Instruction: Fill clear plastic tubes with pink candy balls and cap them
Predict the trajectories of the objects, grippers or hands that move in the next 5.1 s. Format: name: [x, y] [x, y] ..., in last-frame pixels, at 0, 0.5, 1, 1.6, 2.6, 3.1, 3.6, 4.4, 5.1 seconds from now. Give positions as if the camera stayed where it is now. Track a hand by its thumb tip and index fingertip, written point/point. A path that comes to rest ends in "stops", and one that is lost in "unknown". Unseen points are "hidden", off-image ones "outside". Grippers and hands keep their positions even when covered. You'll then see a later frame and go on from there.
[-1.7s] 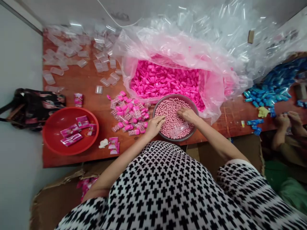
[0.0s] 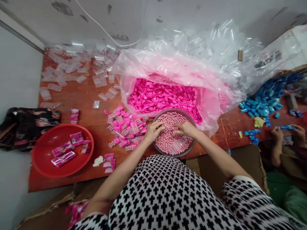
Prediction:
clear plastic tube: [166, 127] [162, 125] [164, 117] [167, 129] [165, 129] [166, 129] [164, 128] hidden hidden
bright pink plastic cap: hidden [170, 92] [175, 105] [172, 126] [168, 124] [168, 124] [166, 123] hidden hidden
empty clear plastic tube: hidden hidden hidden hidden hidden hidden hidden [182, 127] [166, 120]
left hand: [164, 127]/[166, 124] [163, 125]/[164, 122] [165, 119]/[166, 115] [170, 132]/[172, 129] [168, 130]/[167, 127] [170, 130]/[170, 127] [166, 128]/[165, 124] [175, 131]/[175, 126] [158, 115]/[157, 113]
right hand: [173, 131]/[172, 126] [170, 95]/[168, 95] [174, 108]/[172, 104] [172, 133]/[174, 131] [169, 134]/[166, 119] [167, 132]/[167, 122] [163, 138]/[166, 116] [182, 132]/[184, 130] [180, 133]/[181, 130]

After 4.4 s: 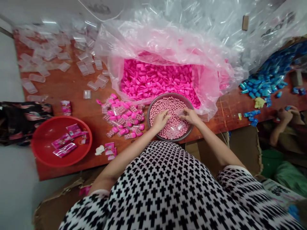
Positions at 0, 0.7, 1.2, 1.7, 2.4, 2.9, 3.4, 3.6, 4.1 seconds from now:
empty clear plastic tube: [179, 112] [159, 103] [176, 113] [241, 93] hidden hidden hidden hidden hidden
left hand: [171, 117]/[171, 111] [149, 97]/[149, 97] [174, 119]/[172, 116] [153, 137]/[153, 137] [166, 126]/[167, 122] [167, 115]/[168, 111] [168, 114]/[169, 112] [168, 112]/[170, 110] [169, 110]/[171, 107]
right hand: [179, 117]/[181, 115] [175, 117]/[177, 114] [180, 107]/[180, 108] [227, 86]/[225, 91] [170, 114]/[168, 114] [169, 118]/[170, 111] [171, 118]/[169, 110] [171, 117]/[170, 110] [174, 116]/[173, 108]

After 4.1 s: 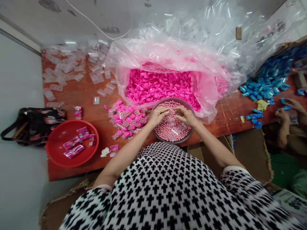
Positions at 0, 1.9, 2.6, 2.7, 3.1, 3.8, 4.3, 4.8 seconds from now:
clear plastic tube: [172, 112] [154, 102] [159, 111] [159, 112] [160, 112] [164, 113] [164, 115] [164, 119]
bright pink plastic cap: hidden hidden [165, 109] [165, 109] [168, 107] [167, 110] [167, 114] [168, 117]
left hand: [169, 113]/[171, 110] [156, 103]/[157, 101] [159, 110]/[160, 108] [158, 111]/[160, 108] [159, 112]/[159, 110] [164, 115]/[166, 110] [165, 116]/[167, 112] [167, 118]/[170, 117]

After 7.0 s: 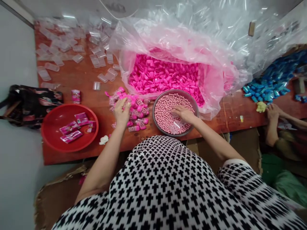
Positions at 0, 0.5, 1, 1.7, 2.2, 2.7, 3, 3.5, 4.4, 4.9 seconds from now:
clear plastic tube: hidden hidden [173, 111] [174, 109] [167, 105] [164, 101] [172, 91] [176, 99] [182, 109] [178, 112]
bright pink plastic cap: hidden hidden hidden hidden hidden [190, 73] [181, 87] [183, 100] [193, 102] [182, 111]
right hand: [177, 114]/[171, 112] [182, 106]/[179, 106] [171, 111]/[171, 108] [174, 114]/[173, 109] [188, 72]/[186, 69] [188, 74]/[187, 73] [182, 94]/[181, 89] [181, 102]/[181, 97] [191, 105]/[192, 101] [183, 114]/[180, 110]

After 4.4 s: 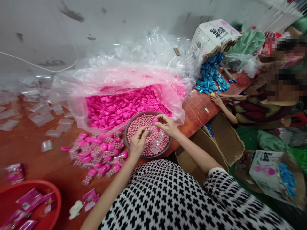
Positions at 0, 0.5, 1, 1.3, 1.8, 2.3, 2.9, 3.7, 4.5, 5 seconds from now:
clear plastic tube: [149, 130] [146, 135] [141, 132] [147, 134] [137, 137] [113, 145] hidden hidden hidden hidden
bright pink plastic cap: [155, 120] [149, 132] [142, 127] [150, 132] [139, 133] hidden hidden hidden hidden hidden
clear plastic tube: hidden hidden hidden hidden hidden [157, 139] [152, 134] [138, 131] [145, 131] [139, 131]
left hand: [148, 131]/[149, 127] [149, 135]/[150, 131] [139, 130]/[140, 126] [148, 136]/[151, 131] [138, 135]/[141, 131] [116, 146]/[116, 141] [152, 137]/[153, 135] [141, 131]/[138, 127] [144, 133]/[145, 129] [142, 134]/[142, 129]
right hand: [154, 124]/[155, 119] [151, 135]/[148, 132] [154, 134]/[148, 126] [153, 131]/[149, 128] [136, 131]/[132, 136] [158, 138]/[155, 136] [153, 137]/[153, 133] [149, 123]/[149, 124] [147, 134]/[143, 128] [150, 125]/[146, 122]

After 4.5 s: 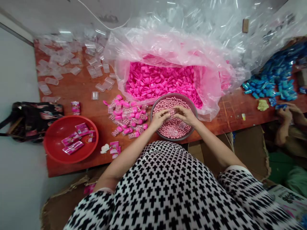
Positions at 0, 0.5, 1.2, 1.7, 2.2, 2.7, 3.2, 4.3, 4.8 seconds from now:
clear plastic tube: [172, 113] [167, 112] [170, 111] [167, 110] [161, 107] [161, 99] [165, 108] [165, 113] [164, 113]
bright pink plastic cap: hidden hidden hidden hidden hidden [173, 85] [166, 105] [168, 109] [165, 108]
left hand: [171, 115]/[172, 111] [169, 114]/[170, 110] [170, 114]/[170, 110] [167, 111]/[169, 107] [160, 107]/[162, 104] [162, 100]/[163, 96] [167, 110]/[170, 110] [165, 113]/[166, 110] [166, 111]/[166, 114]
right hand: [173, 117]/[171, 110] [178, 110]/[175, 105] [177, 108]/[175, 106] [185, 92]/[183, 91] [170, 71]/[167, 67] [171, 88]/[171, 84] [168, 111]/[168, 107] [169, 117]/[168, 105] [164, 119]/[169, 111]

